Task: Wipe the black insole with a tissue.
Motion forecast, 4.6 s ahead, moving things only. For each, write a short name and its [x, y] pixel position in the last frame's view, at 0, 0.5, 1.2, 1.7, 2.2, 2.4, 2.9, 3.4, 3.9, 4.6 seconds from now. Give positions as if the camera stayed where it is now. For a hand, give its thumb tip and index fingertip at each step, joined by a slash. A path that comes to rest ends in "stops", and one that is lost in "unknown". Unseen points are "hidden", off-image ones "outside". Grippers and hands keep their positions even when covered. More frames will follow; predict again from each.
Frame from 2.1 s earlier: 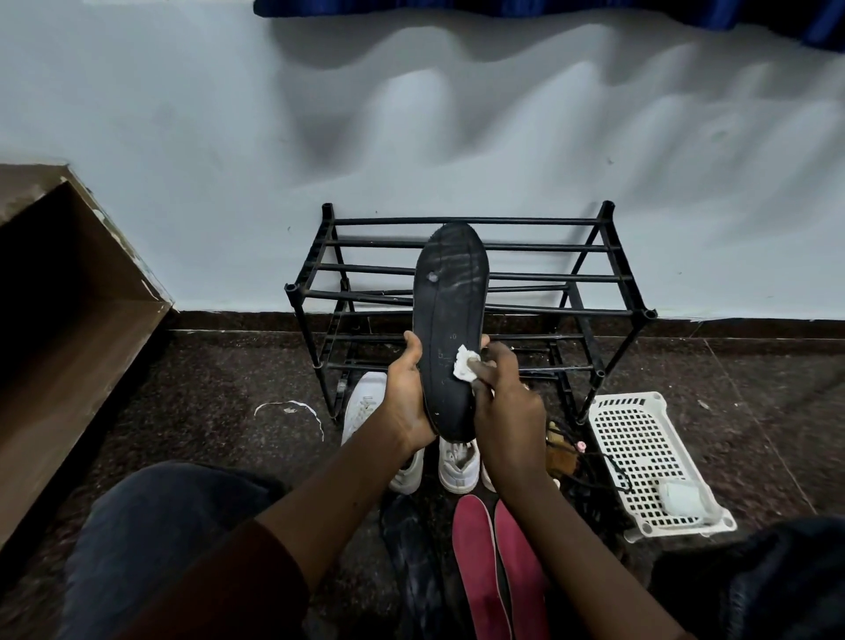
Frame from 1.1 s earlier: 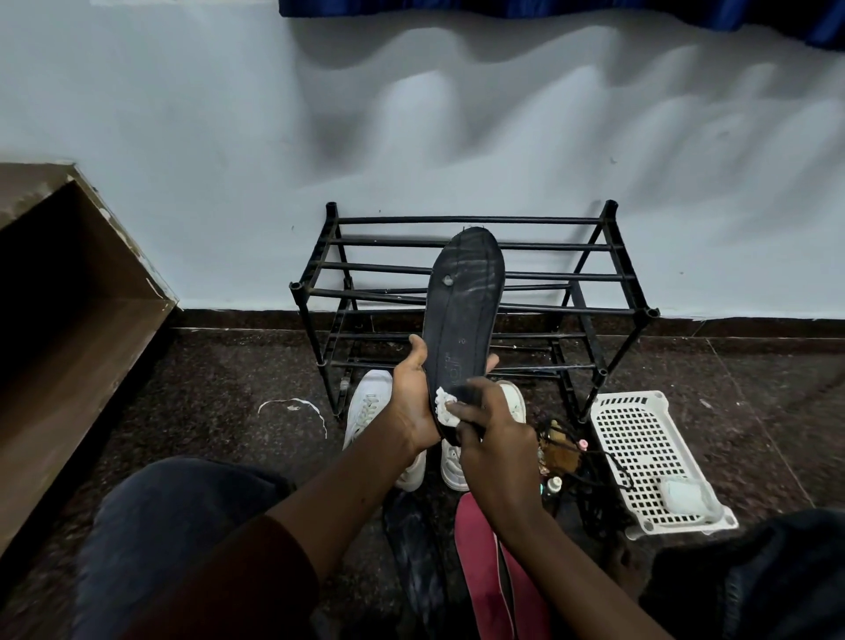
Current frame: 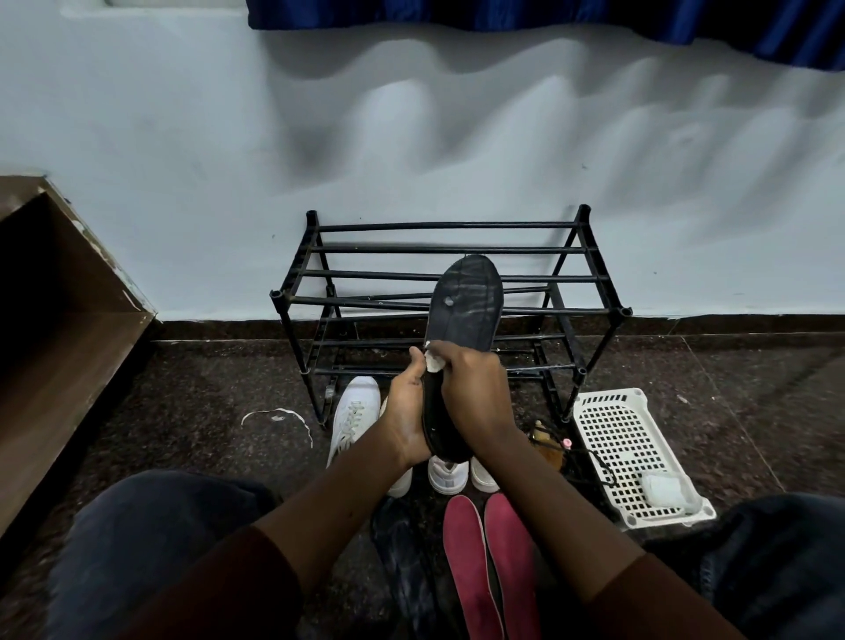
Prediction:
black insole: [459, 340] [443, 341] [438, 333] [453, 343] [458, 379] [441, 408] [448, 411] [441, 378] [439, 379] [445, 390]
white tissue: [434, 359] [425, 412] [440, 404] [469, 340] [474, 376] [454, 410] [442, 351] [439, 400] [446, 397] [460, 366]
left hand: [416, 347]/[468, 356] [414, 332]/[465, 347] [400, 338]/[459, 351] [422, 354]/[477, 366] [428, 349]/[480, 366] [428, 347]/[471, 363] [440, 361]/[473, 369] [402, 342]/[466, 357] [410, 341]/[466, 361] [412, 346]/[468, 363]
right hand: [447, 356]/[428, 346] [447, 438]/[425, 427] [452, 448]/[435, 419] [483, 358]/[466, 349] [491, 393]/[474, 374] [474, 427]/[449, 418] [451, 373]/[436, 367] [446, 442]/[437, 414] [459, 435]/[437, 414] [472, 402]/[451, 378]

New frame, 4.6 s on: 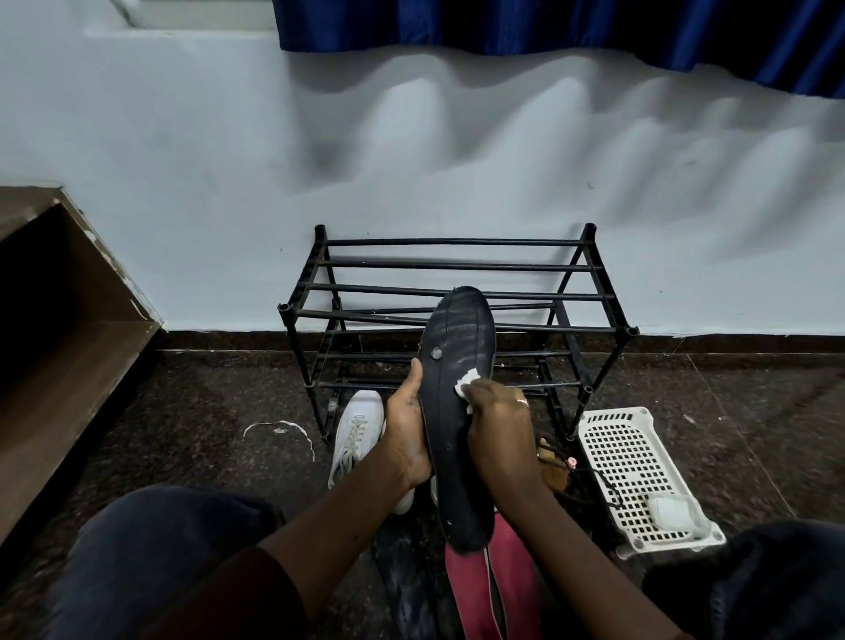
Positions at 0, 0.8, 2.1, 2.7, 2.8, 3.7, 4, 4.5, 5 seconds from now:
black insole: [452, 408] [463, 417] [439, 438] [438, 436] [433, 433] [450, 456] [445, 437] [442, 455] [440, 457]
white tissue: [467, 384] [481, 377] [437, 405] [456, 387] [437, 398] [436, 410] [435, 367] [430, 381] [419, 376]
left hand: [419, 363]/[475, 381] [438, 373]/[482, 385] [405, 358]/[471, 383] [406, 356]/[471, 375] [404, 354]/[470, 376] [405, 370]/[479, 380] [409, 357]/[469, 366] [409, 376]/[461, 377] [402, 371]/[459, 369]
right hand: [478, 420]/[457, 395] [498, 388]/[483, 374] [457, 440]/[430, 416] [461, 429]/[448, 417] [451, 438]/[433, 420] [470, 442]/[442, 428] [458, 397]/[437, 391] [456, 415]/[436, 400] [441, 398]/[423, 384]

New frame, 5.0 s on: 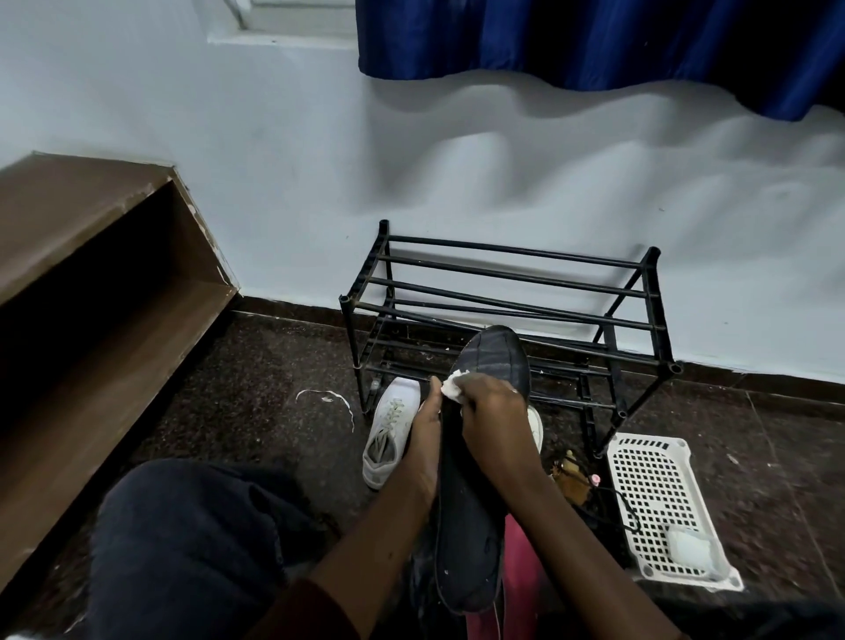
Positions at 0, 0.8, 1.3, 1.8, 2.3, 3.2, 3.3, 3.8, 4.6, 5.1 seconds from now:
black insole: [461, 462] [459, 469] [468, 464] [481, 400] [468, 397] [473, 359] [474, 363] [479, 354] [470, 367] [476, 350]
white tissue: [453, 387] [454, 397] [459, 392] [451, 411] [462, 355] [442, 404] [446, 405] [444, 382] [436, 422] [446, 369]
left hand: [438, 379]/[489, 388] [452, 397]/[474, 400] [450, 372]/[496, 390] [440, 357]/[498, 380] [443, 350]/[494, 364] [432, 347]/[508, 378] [434, 348]/[507, 376] [438, 356]/[492, 375] [433, 355]/[492, 366] [435, 347]/[491, 360]
right hand: [470, 410]/[455, 395] [470, 428]/[451, 418] [468, 405]/[459, 407] [469, 436]/[451, 419] [474, 376]/[463, 361] [461, 412]/[442, 414] [462, 410]/[442, 412] [466, 393]/[446, 390] [453, 428]/[440, 430] [465, 384]/[455, 386]

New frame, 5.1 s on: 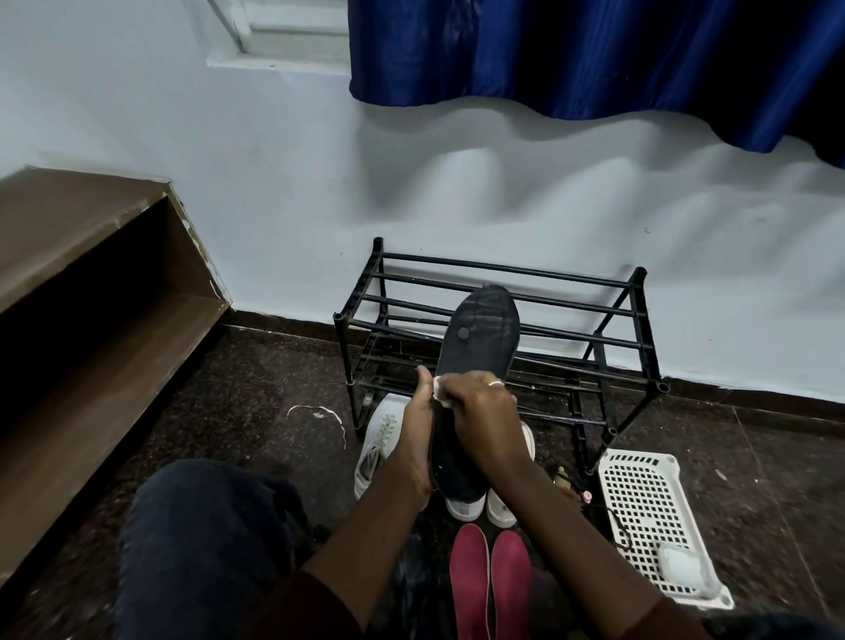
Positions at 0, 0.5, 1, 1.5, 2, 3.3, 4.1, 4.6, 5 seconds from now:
black insole: [469, 369] [452, 373] [441, 369] [445, 366] [454, 363] [462, 370] [473, 371] [470, 366] [467, 361]
white tissue: [440, 389] [444, 434] [449, 450] [449, 441] [469, 402] [452, 448] [457, 429] [473, 418] [483, 418]
left hand: [429, 367]/[484, 379] [425, 358]/[477, 364] [406, 355]/[469, 353] [407, 354]/[467, 355] [415, 350]/[479, 355] [425, 353]/[496, 358] [440, 351]/[498, 355] [445, 351]/[499, 358] [432, 355]/[495, 359]
right hand: [458, 404]/[449, 406] [465, 446]/[452, 447] [472, 461]/[452, 457] [471, 462]/[454, 453] [490, 413]/[479, 415] [474, 447]/[462, 459] [465, 430]/[452, 424] [494, 448]/[473, 420] [504, 448]/[485, 425]

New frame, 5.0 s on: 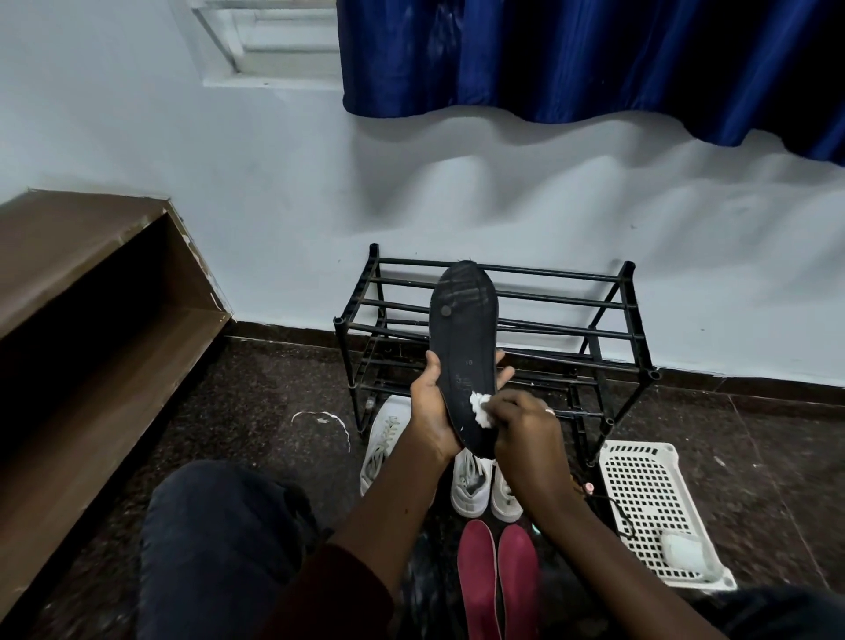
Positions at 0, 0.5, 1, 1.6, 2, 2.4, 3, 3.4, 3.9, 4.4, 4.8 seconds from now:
white tissue: [481, 409] [477, 429] [481, 402] [460, 401] [451, 402] [447, 435] [436, 411] [445, 381] [440, 426] [449, 400] [460, 395]
left hand: [430, 352]/[490, 353] [421, 353]/[481, 344] [431, 355]/[483, 352] [431, 353]/[485, 355] [429, 359]/[491, 365] [424, 355]/[479, 356] [429, 349]/[489, 358] [432, 359]/[496, 372] [412, 355]/[479, 362] [434, 355]/[497, 367] [435, 357]/[498, 374]
right hand: [502, 437]/[483, 415] [496, 449]/[479, 432] [498, 409]/[488, 398] [480, 413]/[462, 405] [476, 419]/[455, 408] [465, 450]/[447, 440] [456, 428]/[441, 425] [462, 396]/[447, 393] [455, 446]/[441, 438] [467, 415]/[449, 411] [473, 417]/[462, 408]

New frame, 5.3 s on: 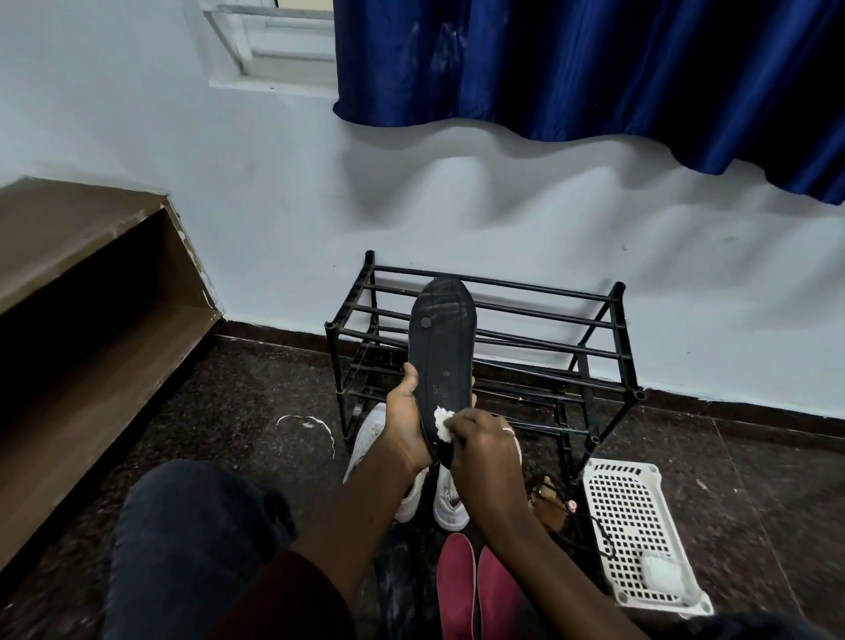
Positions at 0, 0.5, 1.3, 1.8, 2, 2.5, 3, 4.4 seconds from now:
black insole: [442, 369] [441, 371] [440, 394] [441, 397] [444, 411] [441, 404] [444, 400] [447, 424]
white tissue: [444, 424] [456, 405] [456, 399] [434, 426] [449, 390] [434, 446] [430, 419] [454, 400]
left hand: [411, 361]/[467, 375] [410, 366]/[463, 376] [421, 356]/[464, 361] [405, 363]/[461, 367] [413, 369]/[467, 373] [396, 365]/[450, 369] [430, 375]/[467, 379] [414, 373]/[469, 382]
right hand: [460, 458]/[445, 439] [469, 414]/[459, 402] [478, 417]/[460, 408] [452, 447]/[442, 439] [467, 408]/[456, 404] [457, 466]/[439, 459] [443, 436]/[425, 429] [470, 420]/[454, 409]

